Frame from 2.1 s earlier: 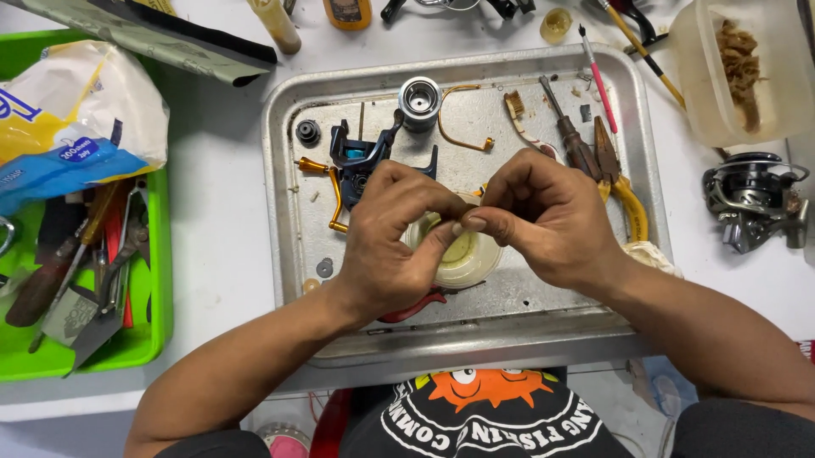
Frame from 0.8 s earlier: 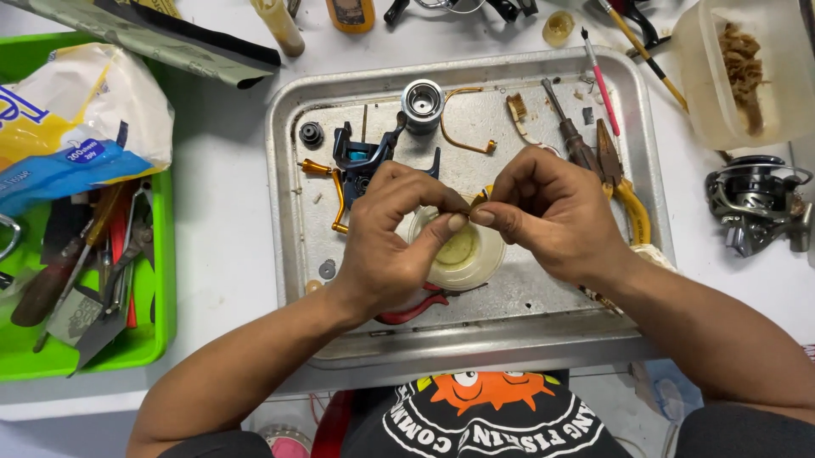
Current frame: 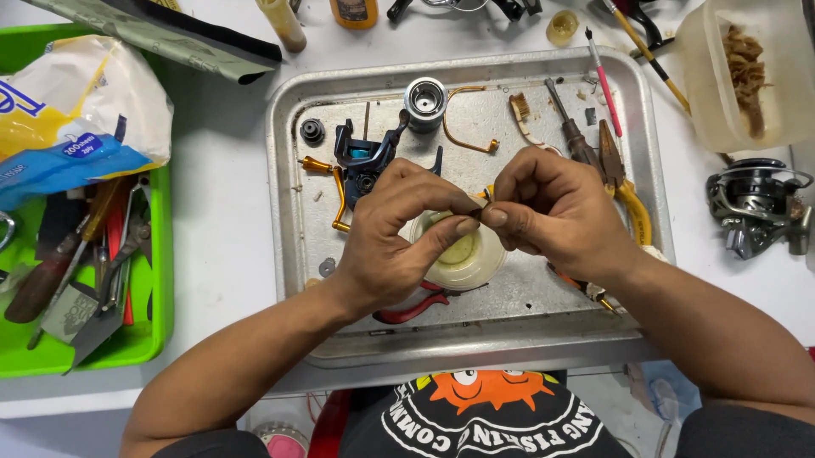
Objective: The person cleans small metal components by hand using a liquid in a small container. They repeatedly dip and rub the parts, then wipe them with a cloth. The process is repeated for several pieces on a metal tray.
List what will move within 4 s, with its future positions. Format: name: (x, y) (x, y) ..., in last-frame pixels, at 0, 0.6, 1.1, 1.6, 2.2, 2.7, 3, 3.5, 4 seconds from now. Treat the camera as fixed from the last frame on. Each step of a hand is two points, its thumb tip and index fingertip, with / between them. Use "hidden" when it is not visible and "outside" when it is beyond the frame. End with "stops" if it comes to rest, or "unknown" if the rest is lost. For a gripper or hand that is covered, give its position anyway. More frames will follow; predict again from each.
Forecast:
crumpled stained tissue: (651, 258) (651, 258) (651, 258) (651, 258) (651, 258) (651, 258) (651, 258) (630, 284) (475, 89)
short dark sandpaper piece: (484, 207) hidden hidden hidden (527, 207) (533, 235) stops
left hand: (474, 223)/(478, 212) (482, 231)/(480, 234) (479, 228)/(475, 234) (477, 230)/(473, 236) (469, 234)/(463, 223) (449, 240)/(465, 224) (455, 241)/(469, 210) (479, 252)/(476, 233) (495, 92)/(500, 62)
right hand: (485, 212)/(498, 209) (472, 237)/(488, 222) (472, 237)/(492, 224) (473, 235)/(492, 224) (529, 213)/(546, 195) (534, 219)/(532, 184) (580, 215)/(576, 169) (650, 290)/(645, 267) (520, 99)/(514, 47)

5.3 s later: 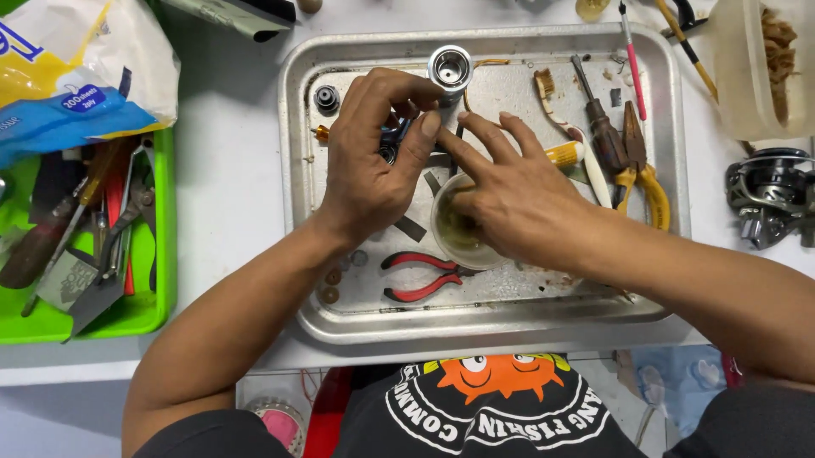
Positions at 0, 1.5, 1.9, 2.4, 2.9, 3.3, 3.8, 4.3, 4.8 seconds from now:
small dark metal ring: hidden (492, 210) (487, 194) (479, 196) (489, 203) (502, 199) (497, 200) (508, 205) (475, 173)
crumpled stained tissue: hidden (591, 264) (591, 264) (591, 264) (572, 263) (596, 236) (610, 226) (601, 287) (601, 287)
left hand: (431, 115)/(437, 99) (499, 232)/(490, 209) (480, 199)/(473, 198) (473, 197)/(456, 211) (476, 204)/(473, 202) (494, 197)/(489, 203) (484, 200)/(478, 201) (507, 208)/(498, 207) (463, 170)/(456, 170)
right hand: (473, 223)/(470, 218) (502, 209)/(503, 206) (516, 190)/(507, 187) (502, 199)/(496, 181) (575, 269)/(572, 234) (608, 259)/(611, 241) (599, 247)/(602, 234) (514, 204)/(514, 191) (554, 180)/(555, 146)

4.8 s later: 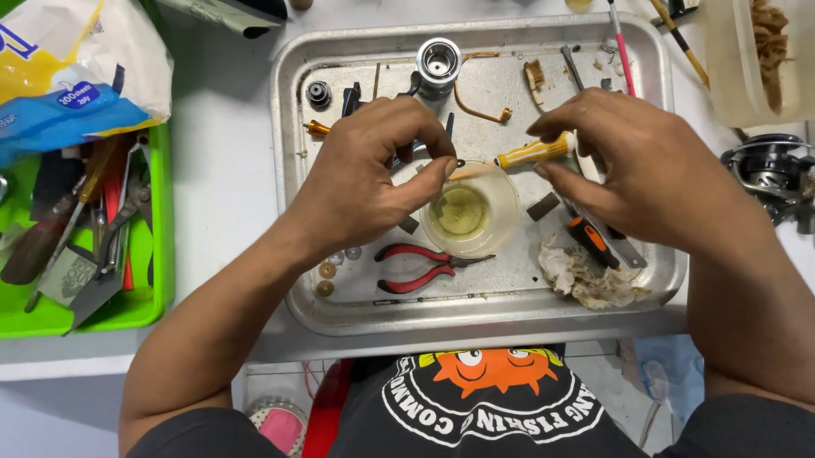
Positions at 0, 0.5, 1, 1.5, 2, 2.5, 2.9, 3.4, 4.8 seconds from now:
small dark metal ring: (460, 163) (459, 179) (453, 172) (368, 86) (359, 77) (382, 100) (384, 103) (389, 108) (463, 168)
clear plastic cup: (467, 211) (467, 211) (467, 211) (471, 210) (534, 175) (500, 218) stops
gray sandpaper strip: hidden hidden hidden (424, 177) (424, 177) (424, 177) hidden hidden (460, 118)
left hand: (449, 161)/(441, 161) (452, 181)/(441, 179) (437, 172)/(434, 170) (356, 85)/(348, 92) (344, 77)/(338, 82) (369, 102)/(363, 104) (372, 101)/(367, 107) (376, 108)/(373, 112) (453, 166)/(441, 170)
right hand: (542, 171)/(542, 137) (612, 178)/(609, 140) (619, 214)/(609, 185) (485, 178)/(486, 153) (567, 149)/(562, 131) (515, 196)/(515, 174) (441, 157)/(442, 167) (429, 168)/(424, 174) (466, 98)/(473, 113)

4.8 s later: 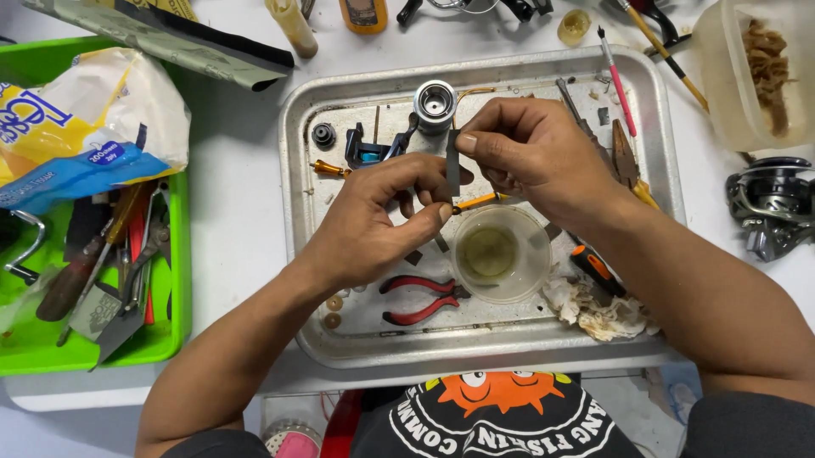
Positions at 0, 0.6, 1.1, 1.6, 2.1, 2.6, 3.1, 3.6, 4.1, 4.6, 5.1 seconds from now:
small dark metal ring: (456, 210) (447, 193) (461, 205) (460, 207) (454, 196) (454, 193) (439, 137) (479, 122) (472, 122) (475, 131) (470, 131)
gray sandpaper strip: (452, 162) (452, 162) (452, 163) (449, 174) (452, 156) (453, 171) (477, 154) (487, 128) (479, 122) (480, 133) (480, 139)
left hand: (447, 208)/(434, 212) (439, 195)/(441, 196) (451, 205)/(453, 205) (450, 206)/(453, 208) (447, 196)/(449, 196) (444, 188)/(451, 190) (432, 137)/(432, 143) (480, 121)/(476, 133) (467, 124)/(472, 121) (468, 129)/(479, 130) (460, 130)/(471, 136)
right hand: (458, 141)/(466, 154) (486, 122)/(474, 142) (463, 138)/(451, 157) (448, 166)/(448, 174) (469, 141)/(452, 140) (465, 168)/(449, 152) (472, 132)/(461, 123) (481, 115)/(492, 108) (478, 113)/(478, 122) (474, 117)/(477, 129) (475, 128)/(471, 138)

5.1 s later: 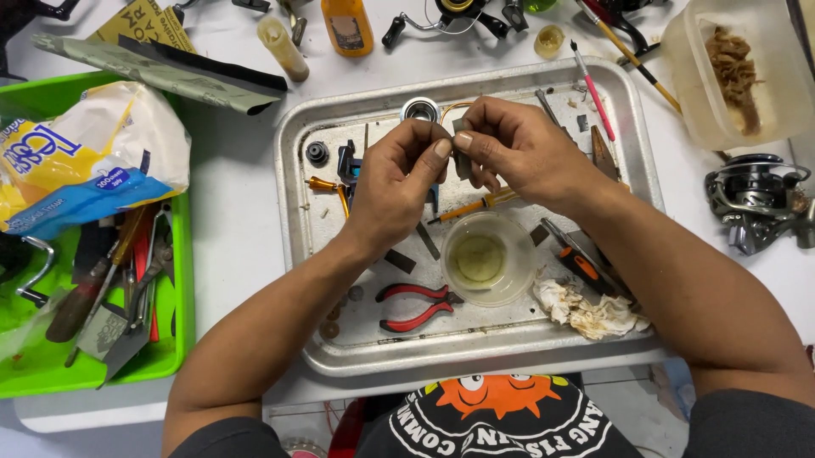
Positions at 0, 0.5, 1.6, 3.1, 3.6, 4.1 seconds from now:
left hand: (442, 142)/(453, 147) (439, 143)/(448, 146) (448, 148)/(452, 145) (456, 164)/(458, 161) stops

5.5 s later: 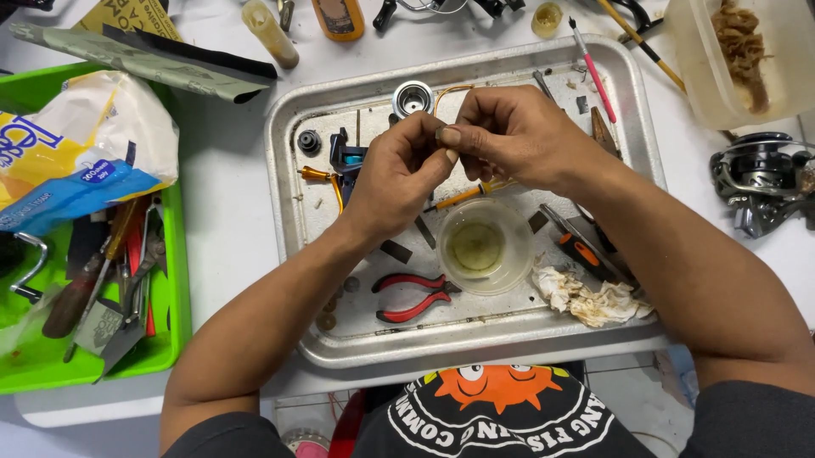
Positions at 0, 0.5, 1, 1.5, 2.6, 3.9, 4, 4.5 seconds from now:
left hand: (454, 149)/(448, 153) (447, 143)/(439, 150) (455, 149)/(446, 158) (451, 145)/(446, 151) (447, 141)/(440, 149) (440, 142)/(444, 140) (443, 144)/(447, 141) (435, 136)/(435, 137)
right hand: (441, 134)/(464, 150) (448, 134)/(457, 141) (442, 134)/(460, 149) (444, 133)/(453, 144) (449, 132)/(456, 140) (443, 136)/(448, 146) (446, 138)/(452, 150) (455, 116)/(450, 125)

